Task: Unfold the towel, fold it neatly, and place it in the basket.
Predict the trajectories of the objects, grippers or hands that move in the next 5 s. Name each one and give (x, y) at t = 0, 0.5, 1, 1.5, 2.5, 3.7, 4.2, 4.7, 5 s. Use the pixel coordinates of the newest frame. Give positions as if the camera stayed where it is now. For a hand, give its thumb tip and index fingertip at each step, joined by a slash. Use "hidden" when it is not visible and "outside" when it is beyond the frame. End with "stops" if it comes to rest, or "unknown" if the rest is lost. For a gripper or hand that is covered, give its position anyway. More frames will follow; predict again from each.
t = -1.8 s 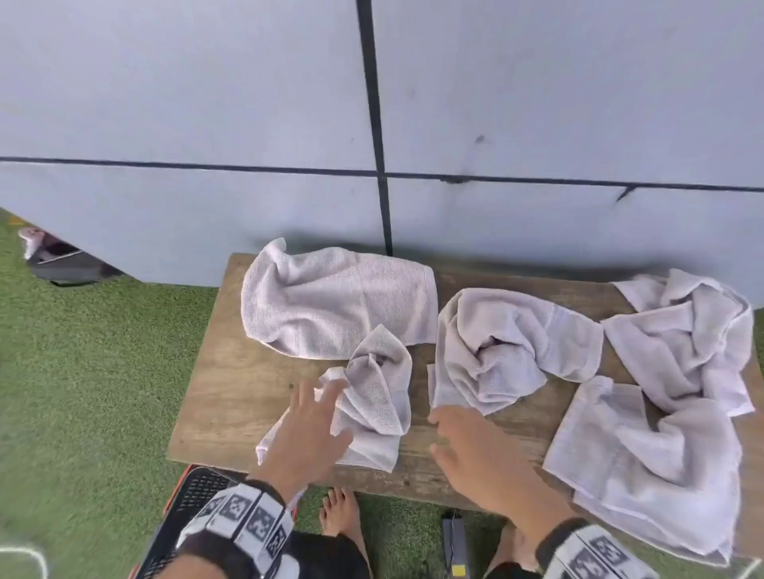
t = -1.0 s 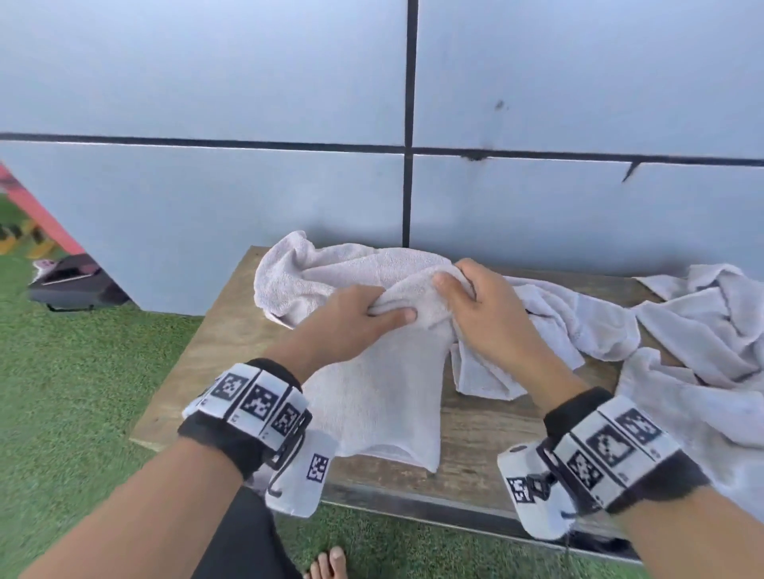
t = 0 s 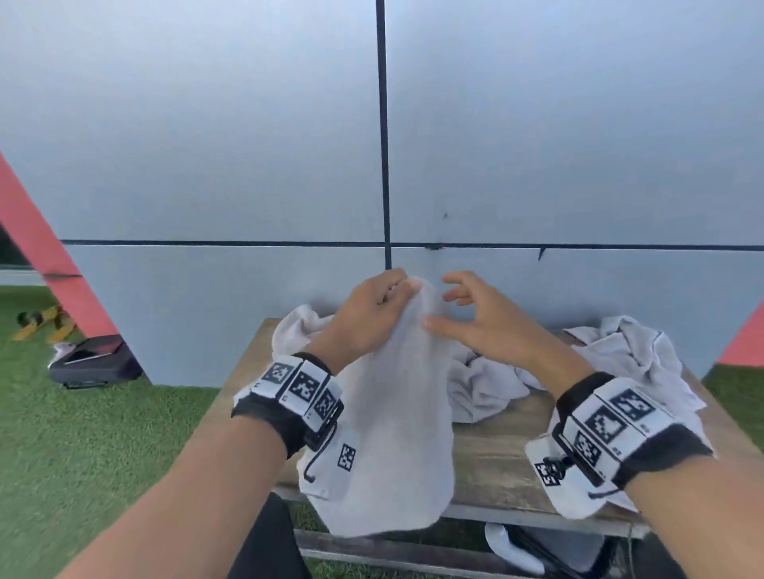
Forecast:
white towel with checkered stripe: (394, 418) (421, 370) (379, 361) (409, 342) (396, 397) (435, 262) (431, 261) (436, 267) (446, 268)
left hand: (414, 280)/(398, 304) (412, 371)/(377, 365) (405, 286)/(408, 321) (394, 298)/(368, 293) (366, 382)/(351, 381) (393, 240)/(386, 247) (375, 236)/(380, 240) (379, 254)/(378, 253) (383, 252)/(377, 253)
right hand: (424, 319)/(438, 292) (491, 283)/(467, 284) (406, 363)/(417, 326) (448, 307)/(444, 312) (453, 353)/(468, 367) (488, 220)/(487, 231) (496, 226)/(495, 232) (509, 242)/(508, 251) (534, 238)/(531, 250)

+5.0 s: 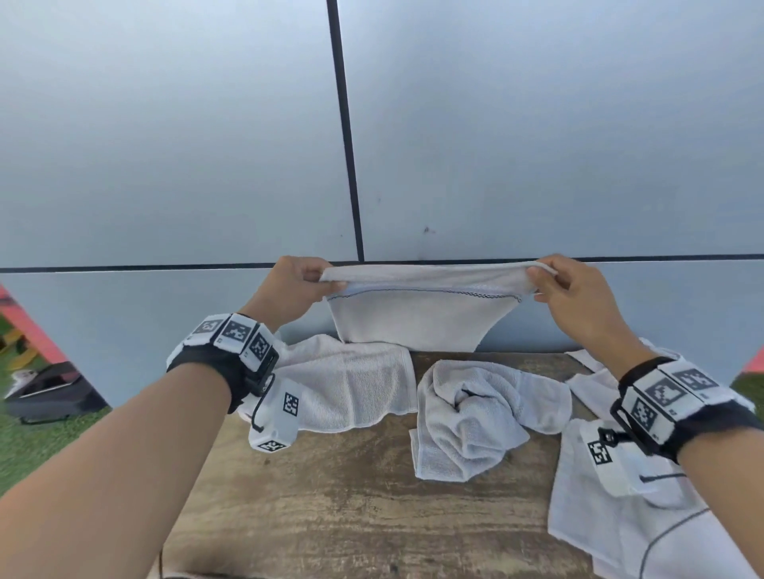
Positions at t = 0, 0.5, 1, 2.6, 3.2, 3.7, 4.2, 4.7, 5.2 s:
white towel with checkered stripe: (424, 306) (458, 347) outside (387, 490) (414, 497) (380, 497) (395, 484) (372, 478) (393, 470)
left hand: (345, 286)/(339, 287) (323, 312)/(331, 324) (313, 550)/(319, 560) (354, 345)/(362, 351) (416, 507)/(419, 490) (338, 489)/(314, 485) (359, 441)/(349, 457) (331, 437)/(317, 444) (306, 443)/(310, 414)
right hand: (532, 265)/(528, 280) (613, 314)/(610, 341) (520, 555)/outside (440, 488)/(430, 489) (464, 475)/(462, 470) (435, 459)/(450, 470) (428, 431)/(432, 440) (417, 422)/(415, 432) (443, 417)/(444, 411)

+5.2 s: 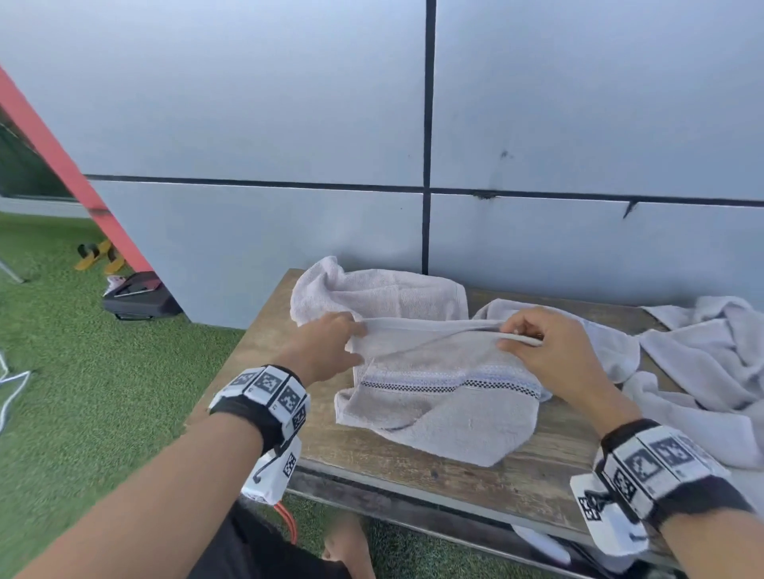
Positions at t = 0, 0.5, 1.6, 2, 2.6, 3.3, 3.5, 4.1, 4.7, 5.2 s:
white towel with checkered stripe: (444, 388) (444, 390) (436, 388) (425, 401) (410, 389) (406, 393) (406, 397) (407, 399) (422, 345) (417, 215)
left hand: (362, 353)/(366, 329) (382, 332)/(392, 302) (357, 326)/(339, 337) (332, 339)/(341, 322) (301, 324)/(307, 320) (300, 325)/(304, 323) (303, 325)/(309, 326) (313, 327)/(316, 327) (314, 255)/(315, 261) (299, 139)/(302, 144)
right hand: (501, 346)/(504, 340) (502, 350)/(486, 348) (508, 344)/(516, 345) (510, 365)/(516, 359) (514, 346)/(518, 336) (525, 352)/(533, 342) (522, 353)/(527, 346) (518, 374)/(514, 362) (560, 279)/(558, 272) (582, 162)/(580, 160)

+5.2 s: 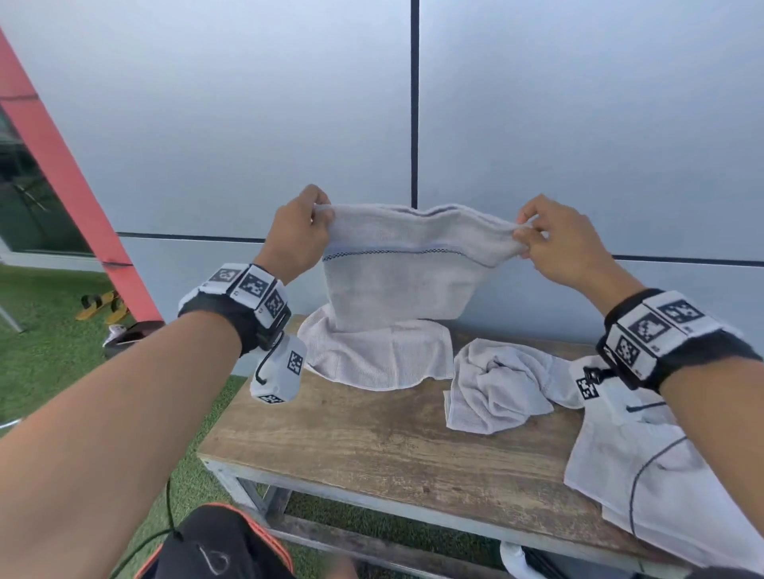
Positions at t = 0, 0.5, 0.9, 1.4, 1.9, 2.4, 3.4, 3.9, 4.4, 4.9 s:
white towel with checkered stripe: (408, 263) (396, 297) (401, 281) (395, 420) (382, 430) (383, 419) (383, 419) (383, 419) (383, 419) (390, 428)
left hand: (324, 211)/(325, 214) (311, 213)/(313, 213) (313, 233)/(312, 237) (327, 327)/(322, 338) (320, 359)/(319, 359) (437, 400)/(441, 378) (439, 404)/(442, 380) (438, 405)/(441, 380) (414, 372)/(419, 360) (327, 368)/(319, 380)
right hand: (520, 229)/(518, 228) (508, 224)/(508, 222) (499, 248)/(501, 250) (474, 330)/(475, 329) (440, 354)/(439, 356) (457, 412)/(452, 415) (457, 455)/(463, 440) (463, 452)/(464, 430) (440, 403)/(443, 398) (434, 363)/(449, 354)

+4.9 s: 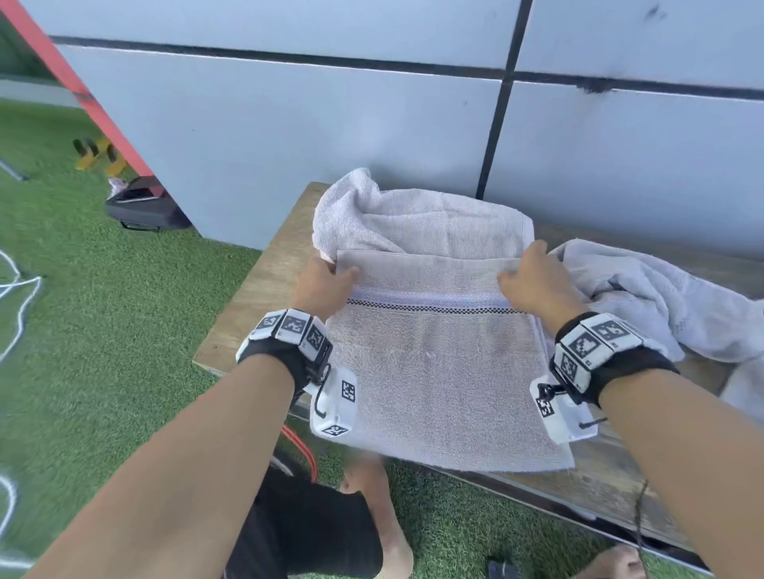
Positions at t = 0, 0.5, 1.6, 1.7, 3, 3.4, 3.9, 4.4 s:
white towel with checkered stripe: (439, 358) (431, 335) (396, 451) (393, 445) (401, 388) (404, 391) (405, 391) (427, 244)
left hand: (355, 268)/(344, 282) (342, 224)/(344, 243) (261, 403)/(259, 407) (260, 401)/(261, 407) (301, 330)/(290, 352) (310, 335)/(292, 348) (326, 340)/(310, 339) (298, 239)/(289, 237)
right hand: (510, 273)/(533, 260) (520, 234)/(527, 240) (515, 453)/(512, 460) (512, 444)/(511, 453) (505, 341)/(526, 358) (505, 349)/(523, 363) (490, 358)/(501, 359) (552, 266)/(545, 247)

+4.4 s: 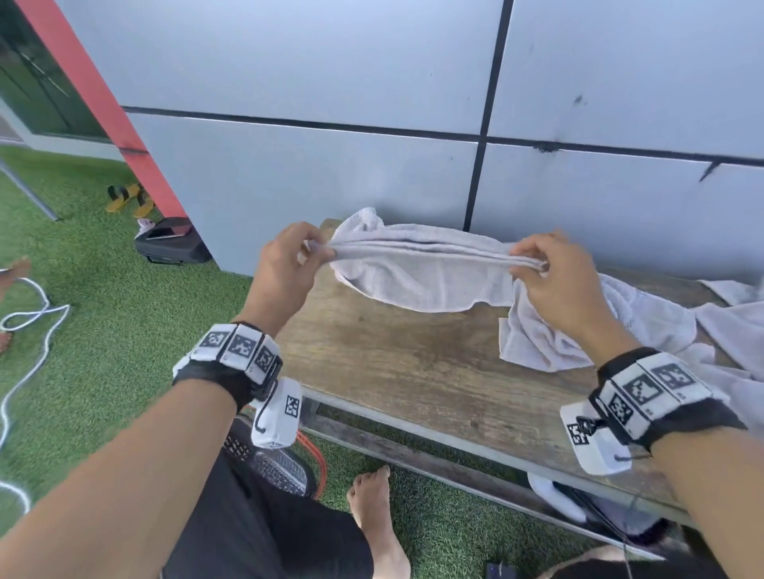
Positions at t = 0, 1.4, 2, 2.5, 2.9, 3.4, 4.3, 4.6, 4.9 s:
white towel with checkered stripe: (424, 251) (429, 340) (426, 343) (428, 344) (433, 323) (428, 338) stops
left hand: (329, 250)/(322, 249) (331, 304)/(322, 297) (334, 352)/(320, 343) (333, 350)/(328, 339) (357, 238)/(359, 245) (340, 338)/(327, 332) (341, 343)/(336, 323) (424, 323)/(426, 294) (429, 330)/(429, 300)
right hand: (516, 270)/(510, 257) (523, 342)/(533, 337) (509, 383)/(529, 382) (506, 385)/(528, 384) (519, 269)/(528, 262) (513, 363)/(526, 359) (509, 363)/(529, 354) (436, 328)/(439, 303) (439, 337)/(444, 307)

